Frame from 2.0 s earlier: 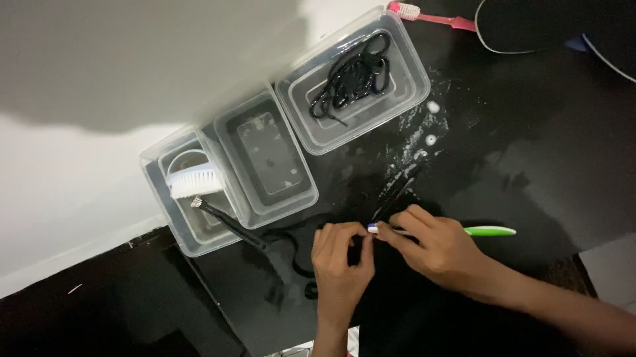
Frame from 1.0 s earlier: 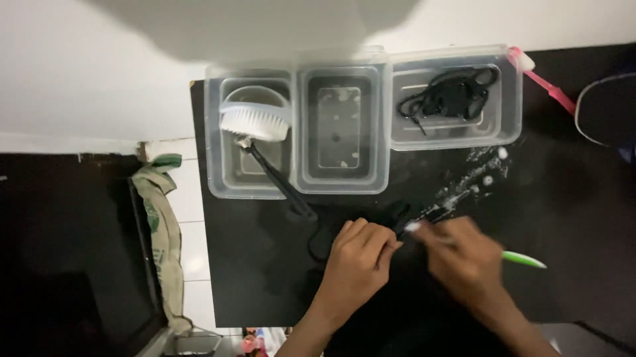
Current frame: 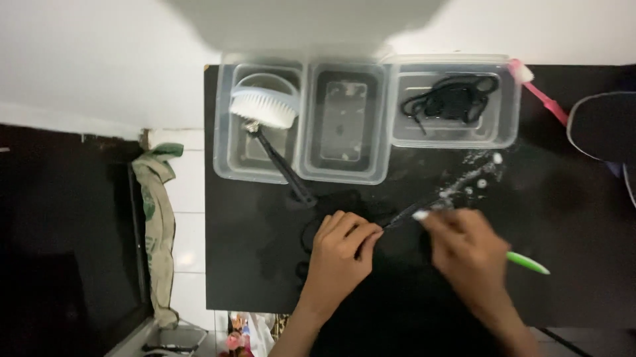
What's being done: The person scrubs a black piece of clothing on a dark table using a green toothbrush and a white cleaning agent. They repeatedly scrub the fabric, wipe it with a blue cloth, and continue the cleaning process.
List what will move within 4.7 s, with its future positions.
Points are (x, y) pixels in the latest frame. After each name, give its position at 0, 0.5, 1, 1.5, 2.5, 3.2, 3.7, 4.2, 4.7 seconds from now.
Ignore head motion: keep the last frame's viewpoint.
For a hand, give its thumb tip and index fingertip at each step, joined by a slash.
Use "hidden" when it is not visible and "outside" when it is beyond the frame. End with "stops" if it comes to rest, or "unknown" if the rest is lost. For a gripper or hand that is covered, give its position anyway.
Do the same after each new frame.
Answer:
green and white toothbrush: (482, 245) (520, 248) (510, 246) (523, 246) (527, 244) (487, 231) (485, 238) (503, 234) outside
black shoelace: (353, 235) (368, 238) (369, 238) (370, 237) (369, 236) (358, 238) (348, 240) (355, 239) (371, 224)
left hand: (376, 231)/(379, 232) (389, 233)/(390, 233) (392, 236)/(393, 234) (391, 232)/(394, 232) (391, 233)/(393, 230) (381, 229)/(383, 228) (369, 231)/(371, 229) (379, 233)/(379, 233) (390, 232)/(389, 232)
right hand: (434, 224)/(425, 216) (475, 213)/(470, 198) (470, 209)/(460, 194) (484, 201)/(478, 195) (483, 199)/(485, 195) (433, 213)/(425, 206) (443, 208)/(432, 194) (459, 202)/(447, 190) (620, 251)/outside

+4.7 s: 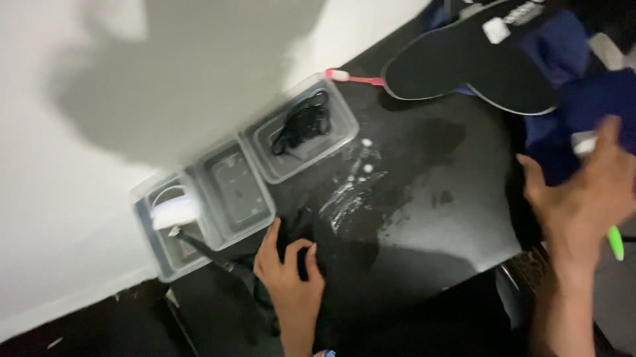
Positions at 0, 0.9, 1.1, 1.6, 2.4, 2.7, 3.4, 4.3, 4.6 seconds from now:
green and white toothbrush: (602, 203) (518, 195) (486, 161) (458, 182) (457, 173) (344, 229) (394, 227) (587, 180) (586, 180)
black shoelace: (290, 248) (292, 274) (292, 274) (273, 271) (246, 302) (221, 350) (309, 235) (292, 274) (347, 234)
blue cloth: (591, 124) (470, 172) (439, 154) (416, 170) (441, 158) (322, 241) (357, 255) (546, 160) (540, 159)
left hand: (310, 247)/(309, 247) (314, 270)/(285, 254) (308, 266)/(284, 254) (357, 303)/(283, 255) (246, 317)/(244, 311) outside (307, 244)/(316, 241) (289, 286)/(288, 280) (335, 256)/(349, 245)
right hand: (520, 157)/(615, 121) (413, 200)/(445, 148) (380, 179)/(412, 120) (404, 209)/(375, 166) (418, 190)/(388, 149) (313, 269)/(279, 263) (358, 277)/(346, 274) (515, 176)/(530, 157) (518, 180)/(532, 156)

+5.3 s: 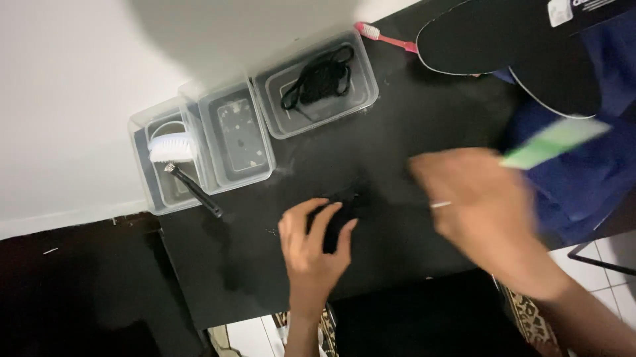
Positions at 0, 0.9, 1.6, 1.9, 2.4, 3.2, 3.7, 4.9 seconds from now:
green and white toothbrush: (519, 162) (490, 134) (432, 122) (455, 117) (458, 133) (407, 143) (405, 155) (410, 164)
black shoelace: (336, 220) (313, 236) (333, 192) (339, 181) (335, 203) (337, 211) stops
left hand: (351, 219)/(339, 206) (326, 267)/(312, 234) (348, 199)/(350, 183) (351, 176)/(362, 163) (366, 192)/(372, 131) (364, 231)/(365, 122) (365, 237)/(363, 120) (359, 237)/(360, 120)
right hand: (445, 191)/(419, 161) (437, 182)/(390, 147) (389, 149)/(361, 145) (424, 159)/(380, 123) (413, 172)/(391, 160) (365, 188)/(368, 177) (355, 193)/(370, 190) (369, 196)/(378, 203)

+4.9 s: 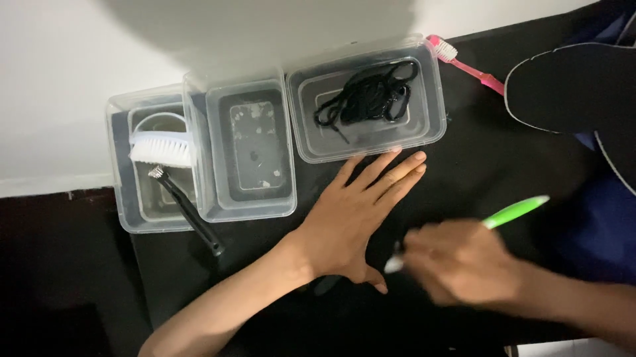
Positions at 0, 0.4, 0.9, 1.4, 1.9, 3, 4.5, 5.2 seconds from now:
green and white toothbrush: (468, 230) (462, 237) (488, 207) (455, 236) (484, 219) (501, 192) (492, 191) (528, 178)
left hand: (383, 297)/(420, 168) (379, 297)/(419, 169) (374, 301)/(419, 171) (368, 299)/(420, 170) (371, 300)/(421, 171) (372, 302)/(419, 172) (378, 304)/(418, 163) (377, 299)/(421, 159)
right hand: (410, 257)/(418, 267) (405, 267)/(414, 276) (419, 228)/(415, 232) (389, 271)/(408, 273) (410, 238)/(424, 242) (421, 209)/(436, 212) (418, 218)/(425, 221) (438, 181)/(452, 181)

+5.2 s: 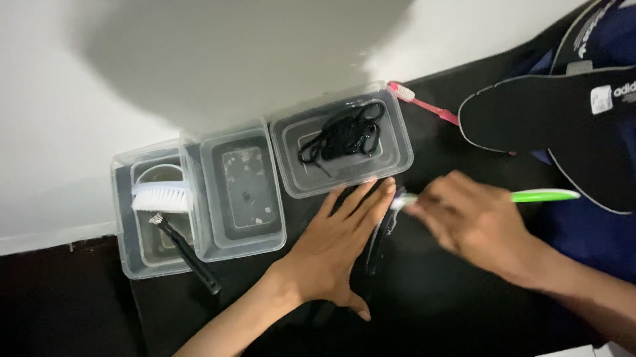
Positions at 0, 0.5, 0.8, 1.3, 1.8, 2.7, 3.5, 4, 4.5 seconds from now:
green and white toothbrush: (487, 198) (441, 271) (459, 315) (416, 320) (567, 312) outside (510, 316) (497, 231) (491, 243)
black shoelace: (362, 291) (360, 292) (358, 293) (365, 299) (368, 301) (360, 287) (347, 324) (324, 313) (321, 310)
blue cloth: (591, 243) (591, 243) (591, 243) (591, 243) (591, 243) (612, 278) (417, 285) (417, 196) (414, 217)
left hand: (371, 326)/(392, 189) (369, 325)/(389, 191) (363, 318)/(392, 188) (368, 314)/(405, 199) (380, 326)/(407, 197) (360, 318)/(388, 188) (381, 329)/(357, 314) (344, 319)/(356, 316) (339, 316)/(351, 315)
right hand: (410, 207)/(423, 206) (374, 294)/(391, 292) (384, 330)/(399, 329) (356, 355)/(365, 336) (462, 294)/(486, 279) (586, 321)/outside (436, 340)/(416, 307) (416, 239)/(417, 206) (423, 253)/(403, 220)

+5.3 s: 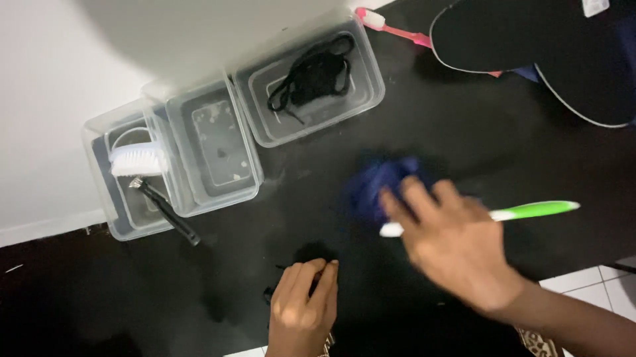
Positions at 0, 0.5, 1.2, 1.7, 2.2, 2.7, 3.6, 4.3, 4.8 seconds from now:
green and white toothbrush: (482, 217) (629, 210) (528, 204) (426, 158) (427, 154) (399, 158) (391, 159) (400, 149) (389, 169)
black shoelace: (310, 270) (312, 289) (333, 257) (324, 248) (323, 255) (323, 260) (326, 252) stops
blue cloth: (393, 190) (606, 163) (578, 177) (578, 177) (578, 177) (578, 177) (578, 177) hidden hidden
left hand: (334, 267)/(334, 268) (356, 274)/(382, 254) (373, 232)/(373, 154) (365, 233)/(347, 149) (366, 241)/(355, 147) (364, 262)/(355, 148) (359, 261)/(352, 145) stops
right hand: (414, 218)/(389, 190) (597, 210)/(612, 191) (447, 226)/(439, 216) (372, 198)/(376, 190) (363, 203)/(369, 204) (347, 218)/(357, 218) (342, 216)/(357, 216) (355, 204)/(358, 213) (355, 215)/(353, 218)

